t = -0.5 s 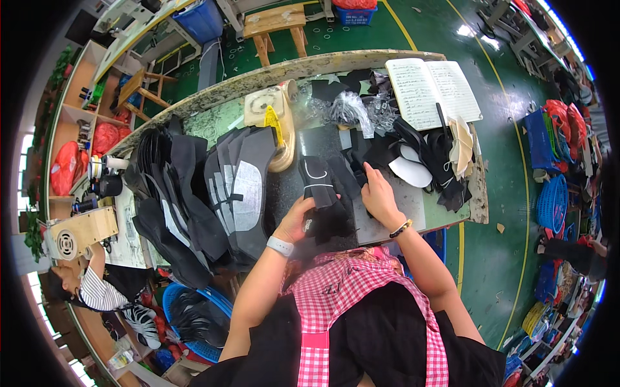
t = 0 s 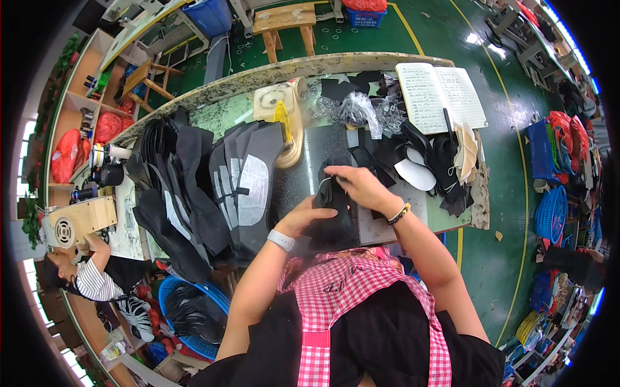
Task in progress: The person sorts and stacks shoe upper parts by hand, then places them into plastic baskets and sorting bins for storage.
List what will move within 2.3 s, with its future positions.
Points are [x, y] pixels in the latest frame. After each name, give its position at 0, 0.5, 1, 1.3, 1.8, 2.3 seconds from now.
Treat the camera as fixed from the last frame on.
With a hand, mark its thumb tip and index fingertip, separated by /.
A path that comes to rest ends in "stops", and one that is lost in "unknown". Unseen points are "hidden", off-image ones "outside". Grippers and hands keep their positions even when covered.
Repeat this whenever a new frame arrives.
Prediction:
stack of black shoe upper pieces: [327, 196] [331, 199] [321, 196] [317, 196] [313, 192] [321, 186]
small stack of black fabric pieces: hidden hidden [347, 162] [354, 165] [345, 179] [349, 189]
white rubber band: [325, 181] [324, 179] [335, 147] [347, 145] [339, 173] [340, 168]
left hand: [334, 213]/[340, 198] [328, 199]/[335, 186] [325, 209]/[332, 198] [315, 215]/[325, 198] [310, 206]/[321, 190] [323, 201]/[321, 184]
right hand: [340, 182]/[328, 170] [339, 185]/[328, 172] [348, 143]/[343, 133] [355, 142]/[352, 132] [351, 176]/[349, 157] [336, 217]/[336, 189]

